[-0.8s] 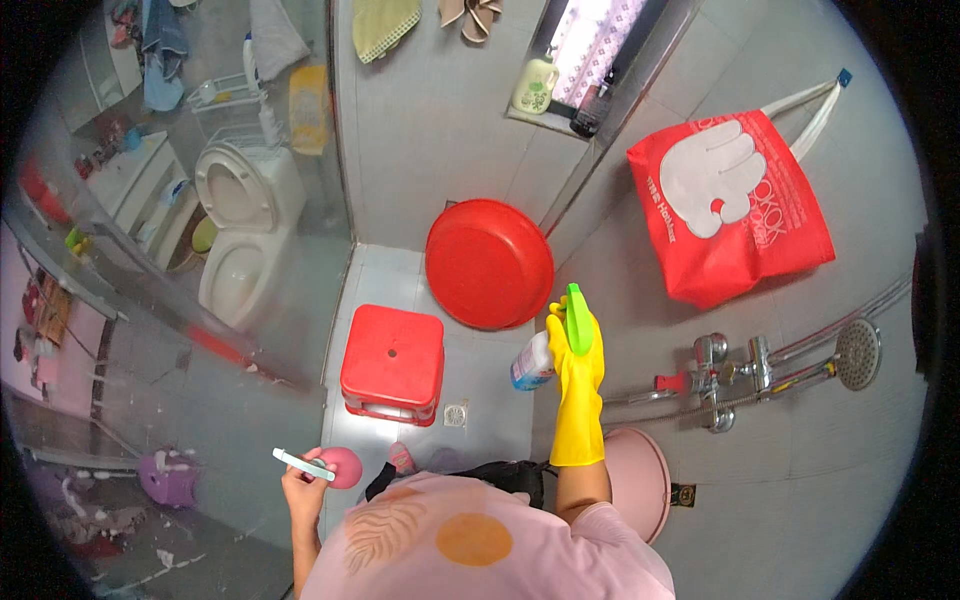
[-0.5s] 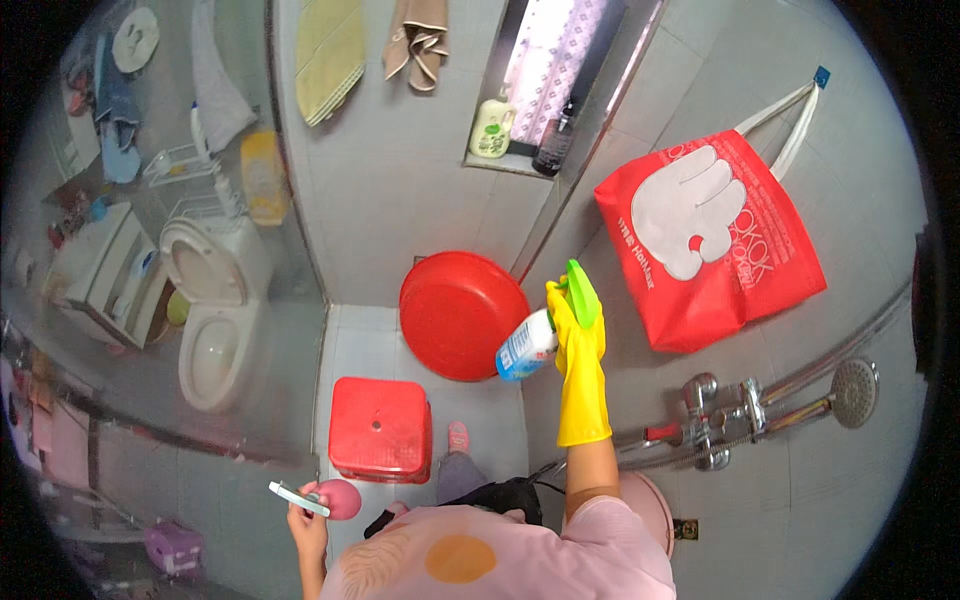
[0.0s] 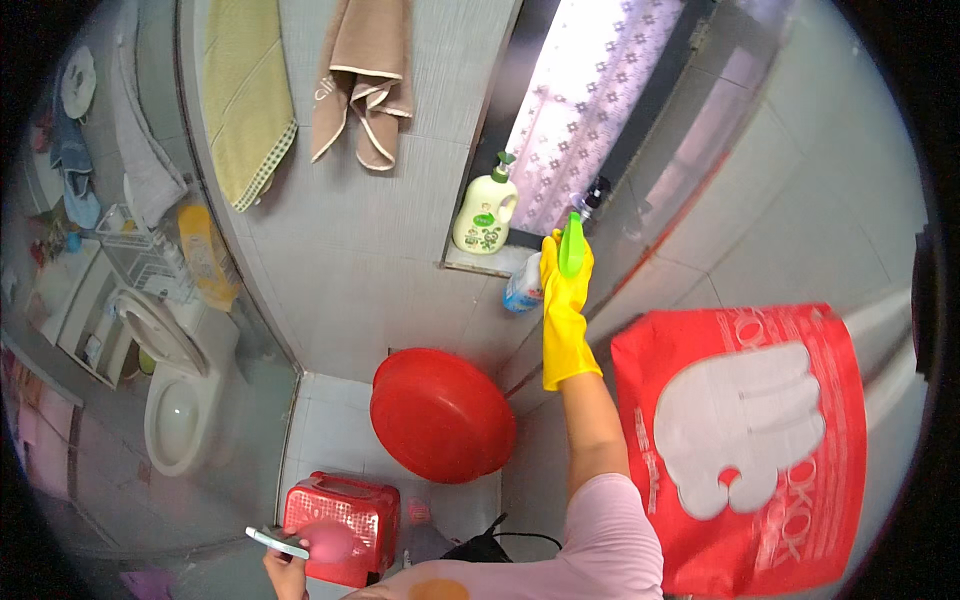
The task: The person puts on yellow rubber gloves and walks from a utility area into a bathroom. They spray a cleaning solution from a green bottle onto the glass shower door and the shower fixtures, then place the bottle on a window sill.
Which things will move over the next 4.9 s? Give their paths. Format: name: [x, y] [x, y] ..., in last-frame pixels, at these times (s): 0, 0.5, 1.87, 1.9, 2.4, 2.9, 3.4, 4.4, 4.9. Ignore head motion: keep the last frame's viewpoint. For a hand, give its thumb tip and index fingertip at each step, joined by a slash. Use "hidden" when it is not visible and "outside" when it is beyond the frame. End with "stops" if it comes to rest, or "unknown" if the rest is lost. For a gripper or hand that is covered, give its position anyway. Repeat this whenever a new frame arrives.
white and blue spray bottle with green trigger: [530, 279] [526, 236] [536, 215] stops
pink spray bottle with teal trigger: [312, 543] [400, 348] [478, 255] [480, 256] [512, 255] [507, 237] [497, 228] hidden hidden
left hand: [306, 543]/[295, 531] [383, 390]/[375, 378] [470, 276]/[475, 267] [471, 277]/[477, 267] [517, 252]/[517, 245] [505, 231]/[504, 223] [507, 230]/[501, 207] outside unknown
right hand: [549, 241]/[565, 227] [532, 206]/[544, 196] [476, 180]/[478, 169] [473, 181]/[473, 171] [547, 191]/[547, 178] [543, 261]/[540, 250] [522, 278]/[518, 269] [251, 433]/[242, 427] outside

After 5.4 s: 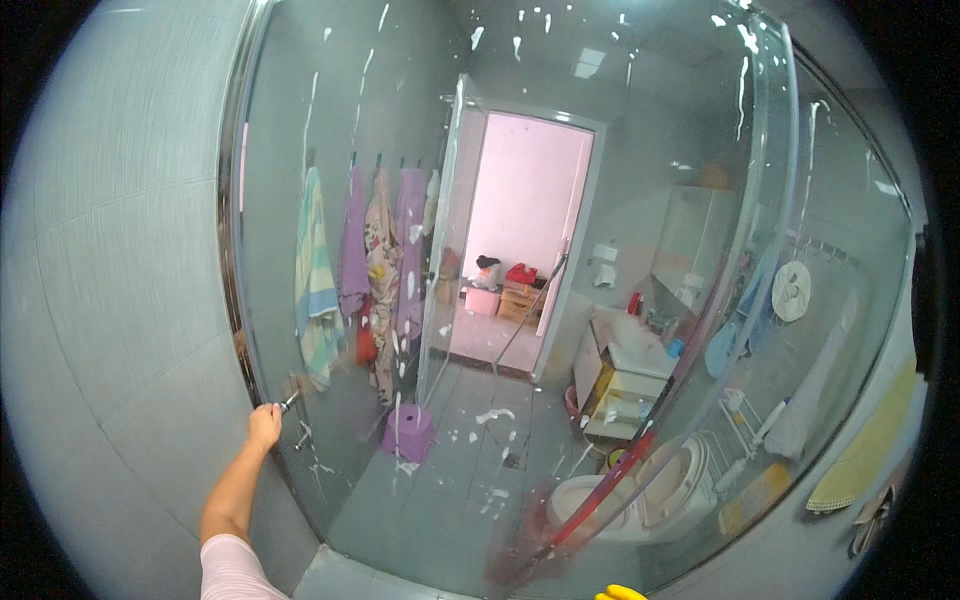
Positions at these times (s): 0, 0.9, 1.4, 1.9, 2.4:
sliding glass shower door: [480, 300] [444, 315] [475, 381] [471, 434] [471, 434]
left hand: [275, 406]/[273, 414] [315, 417]/[317, 435] [366, 440]/[377, 458] [231, 548]/[230, 548] [258, 477]/[261, 477]
right hand: outside/[617, 594] outside/[401, 591] [386, 587]/[390, 568] [311, 473]/[314, 461] [345, 389]/[351, 382]

